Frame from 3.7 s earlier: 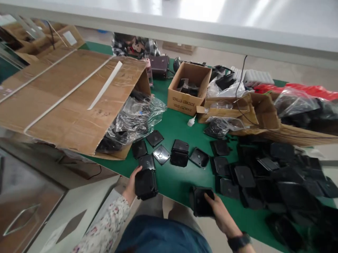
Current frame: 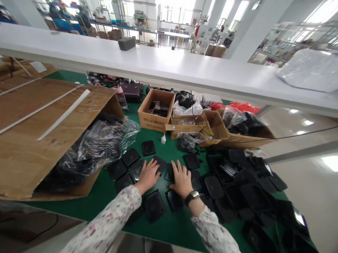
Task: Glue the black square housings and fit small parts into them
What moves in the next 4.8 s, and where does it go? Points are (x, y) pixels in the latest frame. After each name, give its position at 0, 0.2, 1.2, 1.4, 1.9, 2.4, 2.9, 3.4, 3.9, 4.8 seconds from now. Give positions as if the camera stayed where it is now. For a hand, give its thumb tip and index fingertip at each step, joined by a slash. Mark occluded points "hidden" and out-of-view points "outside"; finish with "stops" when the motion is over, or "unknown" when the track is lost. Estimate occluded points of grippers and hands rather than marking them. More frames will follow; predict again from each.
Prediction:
white glue bottle: (164, 140) (164, 140) (165, 139) (168, 139) (168, 146) (168, 160) (167, 191) (160, 189) (161, 191) (105, 215)
black square housing: (124, 184) (124, 184) (117, 192) (117, 184) (113, 179) (108, 171) (99, 159) (87, 160) (90, 158) (85, 157)
left hand: (158, 173)/(161, 166) (145, 180)/(148, 177) (105, 189)/(107, 182) (106, 186)/(105, 180) unknown
right hand: (173, 182)/(173, 163) (176, 174)/(172, 156) (158, 138)/(165, 136) (163, 140)/(165, 139) unknown

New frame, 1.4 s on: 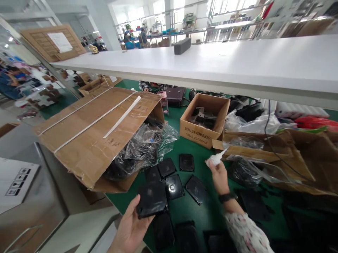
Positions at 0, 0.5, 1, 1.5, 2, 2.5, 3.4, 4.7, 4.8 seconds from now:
white glue bottle: (215, 160) (217, 176) (221, 213) outside hidden hidden hidden hidden hidden
black square housing: (152, 199) (148, 198) (143, 197) (132, 195) (115, 195) (115, 195) (102, 194) (97, 190) (97, 191)

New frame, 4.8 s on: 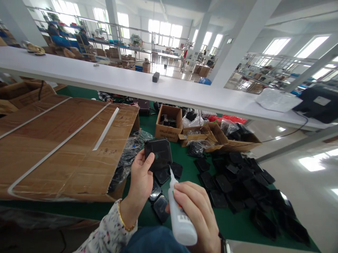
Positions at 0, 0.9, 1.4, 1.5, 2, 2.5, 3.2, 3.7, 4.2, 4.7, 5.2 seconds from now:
white glue bottle: (181, 213) (207, 209) (204, 215) (203, 216) (220, 185) (278, 210) (268, 197) (250, 179) (253, 174) (256, 175) (260, 177)
black square housing: (158, 155) (163, 158) (164, 159) (164, 159) (169, 160) (189, 168) (195, 168) stops
black square housing: (181, 204) (181, 204) (181, 204) (181, 204) (181, 204) (181, 204) (209, 188) (220, 177) (221, 176) (224, 177) (226, 179)
left hand: (153, 153)/(150, 146) (156, 154)/(156, 151) (157, 155)/(157, 152) (157, 155)/(158, 152) (163, 155)/(163, 152) (193, 163)/(189, 162) (202, 195)/(205, 179) (212, 183)/(215, 166) (211, 182)/(214, 165) (213, 184)/(216, 166) (213, 184)/(218, 167)
right hand: (178, 204)/(174, 194) (190, 199)/(200, 190) (189, 201)/(199, 195) (189, 202)/(199, 196) (208, 185)/(214, 175) (282, 207)/(277, 204) (273, 195)/(266, 194) (254, 176)/(249, 176) (252, 171)/(248, 170) (252, 174)/(250, 171) (248, 178)/(253, 170)

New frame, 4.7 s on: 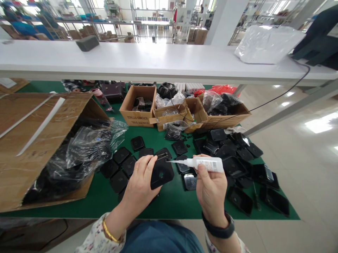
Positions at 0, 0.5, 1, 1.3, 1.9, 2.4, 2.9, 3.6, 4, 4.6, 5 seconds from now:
white glue bottle: (206, 164) (199, 171) (200, 185) (181, 211) (192, 213) (204, 203) (234, 169) (223, 185) (198, 180) (189, 181) (186, 186)
black square housing: (162, 172) (160, 172) (161, 174) (161, 174) (162, 178) (164, 179) (166, 176) (168, 171) stops
black square housing: hidden hidden hidden hidden hidden hidden hidden (151, 189) (152, 173) (148, 174) (147, 175)
left hand: (157, 178)/(157, 157) (156, 179)/(157, 159) (157, 183)/(158, 162) (158, 183)/(158, 162) (165, 192)/(158, 165) (164, 193)/(159, 165) (165, 191)/(166, 167) (154, 198)/(151, 177) (156, 183)/(152, 160) (149, 184)/(144, 163) (147, 186)/(141, 164)
right hand: (199, 163)/(202, 158) (184, 173)/(192, 161) (183, 182)/(189, 174) (179, 205)/(176, 196) (181, 206)/(190, 202) (189, 198)/(202, 191) (229, 170)/(230, 164) (226, 183)/(225, 180) (201, 178)/(199, 175) (188, 179)/(188, 175) (179, 187)/(185, 178)

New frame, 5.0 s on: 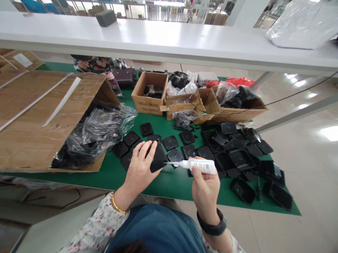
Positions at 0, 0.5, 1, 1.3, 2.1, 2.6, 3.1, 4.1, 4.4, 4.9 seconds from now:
white glue bottle: (200, 166) (190, 172) (169, 193) (169, 199) (197, 171) (228, 172) (199, 162) (185, 156) (184, 155) (179, 157)
black square housing: (157, 157) (151, 157) (147, 157) (147, 156) (154, 155) (167, 173) (163, 173) stops
black square housing: (137, 174) (137, 174) (137, 174) (137, 174) (137, 174) (137, 174) (142, 180) (144, 155) (143, 155) (141, 154)
left hand: (161, 163)/(158, 142) (159, 162)/(154, 141) (157, 161)/(151, 141) (157, 164)/(148, 140) (157, 166)/(151, 141) (168, 184)/(169, 167) (144, 188)/(141, 173) (146, 163)/(137, 143) stops
right hand: (193, 166)/(198, 159) (177, 173)/(183, 163) (168, 191)/(166, 182) (167, 195)/(166, 188) (191, 172)/(198, 162) (226, 168)/(227, 166) (202, 159)/(201, 157) (185, 153)/(184, 152) (183, 154)/(185, 150) (171, 159)/(176, 151)

